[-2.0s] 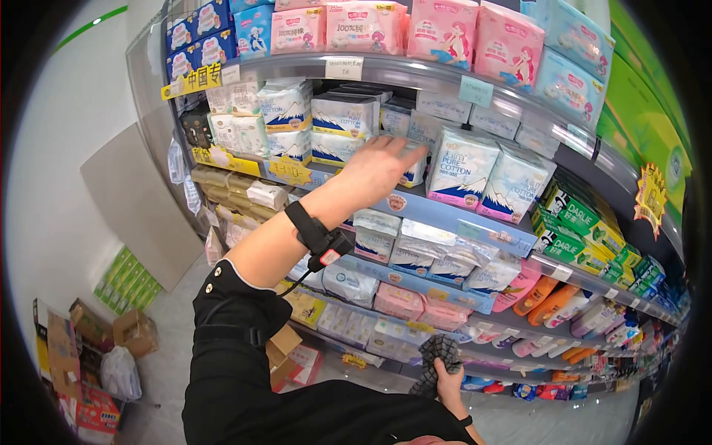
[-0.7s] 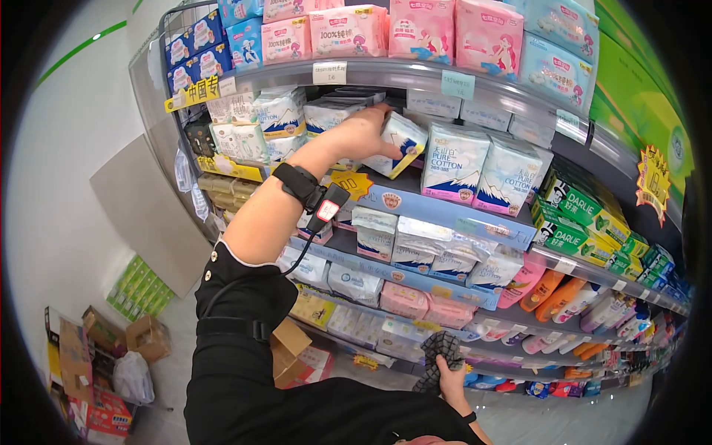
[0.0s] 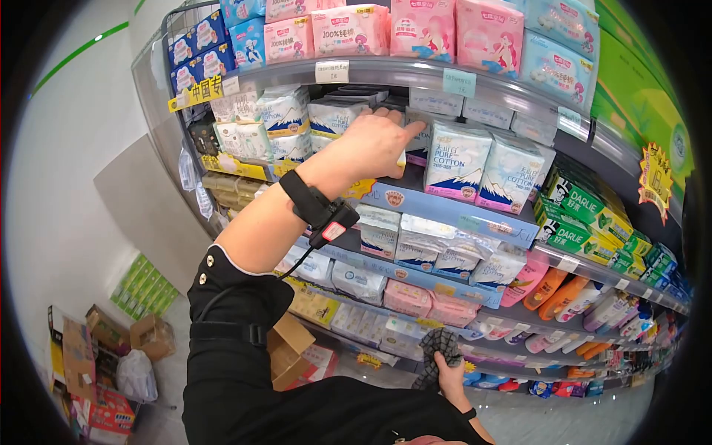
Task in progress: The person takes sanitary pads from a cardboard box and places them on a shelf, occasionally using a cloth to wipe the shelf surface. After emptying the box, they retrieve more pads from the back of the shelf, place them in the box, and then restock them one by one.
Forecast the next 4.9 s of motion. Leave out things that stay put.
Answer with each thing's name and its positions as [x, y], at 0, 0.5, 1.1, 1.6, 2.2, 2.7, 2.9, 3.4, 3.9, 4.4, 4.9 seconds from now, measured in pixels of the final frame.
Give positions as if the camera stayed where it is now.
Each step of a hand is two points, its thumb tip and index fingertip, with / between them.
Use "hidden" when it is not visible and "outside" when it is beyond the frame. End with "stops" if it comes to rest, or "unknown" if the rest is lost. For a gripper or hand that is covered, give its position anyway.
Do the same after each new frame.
white and blue pad pack with yellow stripe: [397, 162] [385, 137] [385, 133] [368, 128] [377, 131] [393, 145] [399, 148] [392, 137] [389, 136] [383, 140] [383, 140]
left hand: [396, 168]/[409, 127] [376, 143]/[358, 127] [381, 150]/[373, 132] [372, 146]/[356, 117] [374, 151]/[360, 121] [385, 155]/[380, 108] [385, 159]/[408, 116] [398, 156]/[410, 143] [397, 153]/[403, 143] [395, 178]/[393, 173] [331, 303]/[332, 295]

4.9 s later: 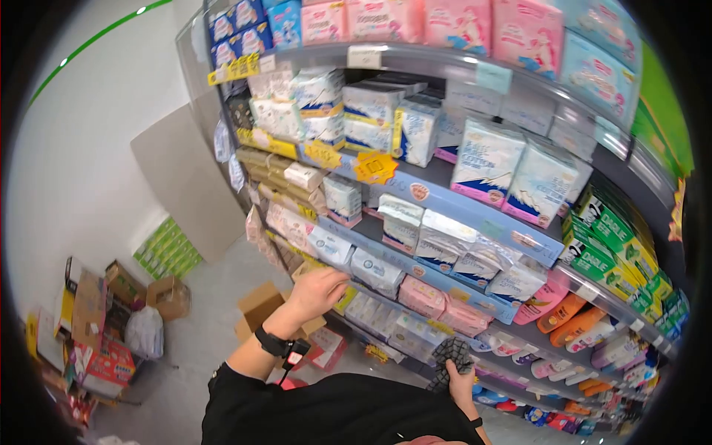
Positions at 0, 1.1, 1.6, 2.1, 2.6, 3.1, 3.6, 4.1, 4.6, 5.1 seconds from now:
white and blue pad pack with yellow stripe: hidden [278, 331] [289, 356] [283, 331] [276, 318] [294, 328] [345, 390] [389, 396] [393, 382] [374, 346]
gray checkered cloth: [449, 359] [371, 399] [386, 416] [363, 382] [276, 297] [287, 300] [350, 375] [378, 426] [371, 414] [382, 386]
left hand: [341, 288]/[344, 280] [275, 333]/[275, 335] [302, 351]/[300, 348] [281, 330]/[278, 326] [274, 307]/[283, 305] [289, 298]/[307, 303] [353, 367]/[370, 362] [388, 392]/[395, 362] [394, 401]/[388, 348] [379, 364]/[370, 313]
right hand: [447, 362]/[453, 352] [368, 397]/[373, 396] [384, 414]/[389, 414] [360, 381]/[366, 379] [274, 309]/[278, 287] [283, 317]/[290, 294] [343, 393]/[347, 374] [404, 387]/[382, 381] [416, 376]/[400, 364] [390, 364]/[395, 358]

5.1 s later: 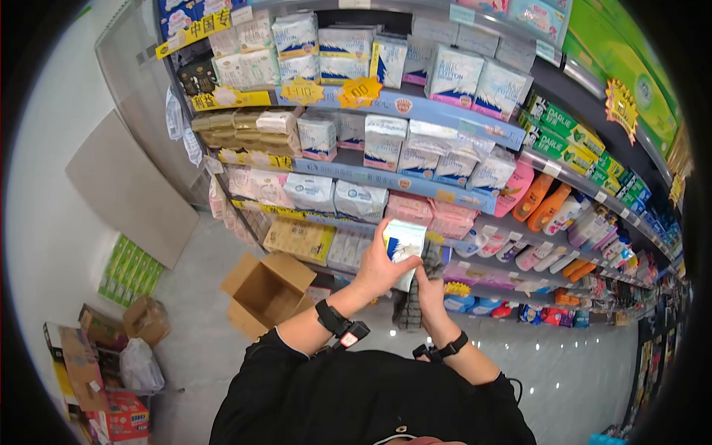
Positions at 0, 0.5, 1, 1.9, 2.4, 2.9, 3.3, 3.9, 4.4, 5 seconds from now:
white and blue pad pack with yellow stripe: [404, 247] [412, 249] [421, 251] [414, 228] [408, 241] [397, 239] [385, 175] [359, 34] [376, 20] [369, 21]
gray checkered cloth: [416, 291] [398, 244] [419, 305] [446, 244] [436, 262] [422, 240] [445, 272] [432, 304] [420, 293] [429, 280]
left hand: [418, 259]/[390, 218] [410, 268]/[413, 227] [419, 276]/[419, 226] [402, 226]/[405, 229] [403, 234]/[397, 216] [405, 234]/[399, 222] [374, 184]/[361, 153] [348, 28]/[345, 25] [363, 18]/[353, 11] [353, 9]/[344, 5]
right hand: [417, 266]/[416, 263] [401, 266]/[407, 227] [432, 254]/[407, 252] [417, 256]/[446, 226] [436, 246]/[441, 234] [414, 263]/[428, 226] [450, 267]/[451, 260] [430, 302]/[435, 294] [414, 299]/[426, 288] [425, 289]/[435, 276]

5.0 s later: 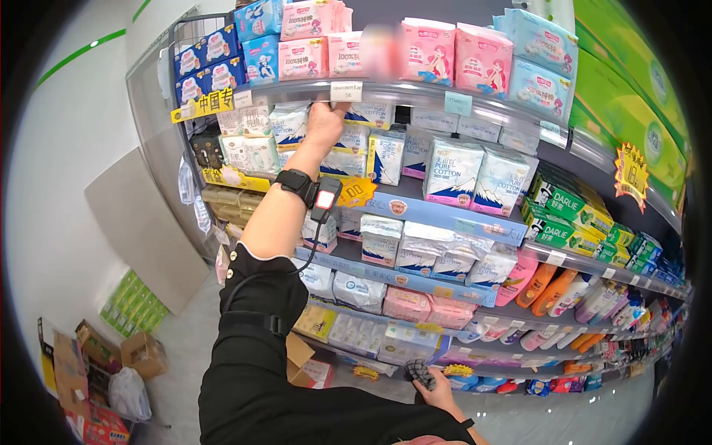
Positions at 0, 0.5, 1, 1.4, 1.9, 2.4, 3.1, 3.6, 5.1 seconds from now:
white and blue pad pack with yellow stripe: [365, 112] [366, 112] [360, 119] [359, 116] [355, 114] [349, 116] [349, 114] [335, 113] hidden
gray checkered cloth: [419, 374] [418, 382] [413, 381] [406, 378] [411, 378] [407, 377] [405, 378] [405, 378] [429, 410]
left hand: [349, 99]/[341, 92] [343, 104]/[334, 96] [336, 111]/[328, 100] [394, 125]/[320, 104] [379, 119]/[314, 97] [377, 128]/[315, 103] [370, 124]/[327, 107] [361, 190]/[354, 175] [290, 348]/[293, 342]
right hand: [414, 383]/[426, 370] [413, 389]/[425, 374] [408, 389]/[420, 375] [401, 385]/[411, 370] [406, 385]/[416, 370] [402, 385]/[411, 369] [400, 385]/[409, 370] [400, 385]/[410, 370] [426, 399]/[436, 390]

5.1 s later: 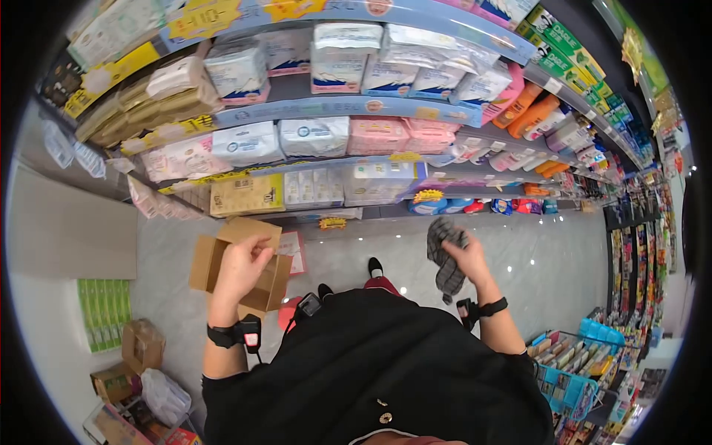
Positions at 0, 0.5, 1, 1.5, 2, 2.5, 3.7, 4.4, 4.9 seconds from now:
gray checkered cloth: [446, 255] [413, 183] [358, 147] [370, 140] stops
open cardboard box with red and yellow print: [240, 267] [240, 267] [240, 267] [240, 267] [245, 263] [241, 293] [137, 419] outside [159, 434]
left hand: [273, 253]/[270, 242] [322, 262]/[312, 249] [335, 332]/[317, 329] [269, 312]/[256, 316] [252, 301]/[256, 304] [262, 343]/[260, 339] outside outside outside
right hand: [444, 245]/[448, 232] [421, 169]/[414, 155] [362, 130]/[358, 112] [369, 171]/[369, 140] [366, 269]/[353, 252] [302, 331]/[297, 328] [164, 415]/[160, 410] [130, 424]/[136, 426] unknown

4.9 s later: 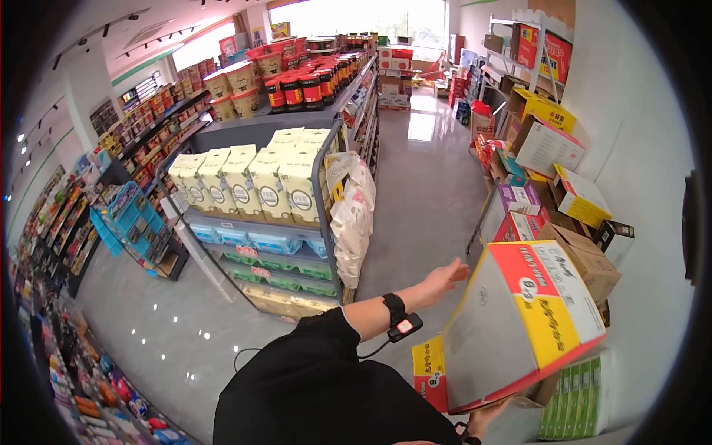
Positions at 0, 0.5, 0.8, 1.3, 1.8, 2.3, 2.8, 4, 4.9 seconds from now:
open cardboard box with red and yellow print: [496, 377] [450, 413] outside outside outside outside outside outside outside
left hand: [457, 258]/[467, 269] [409, 347]/[412, 348] [362, 360]/[362, 363] [321, 393]/[324, 391] outside outside outside outside outside

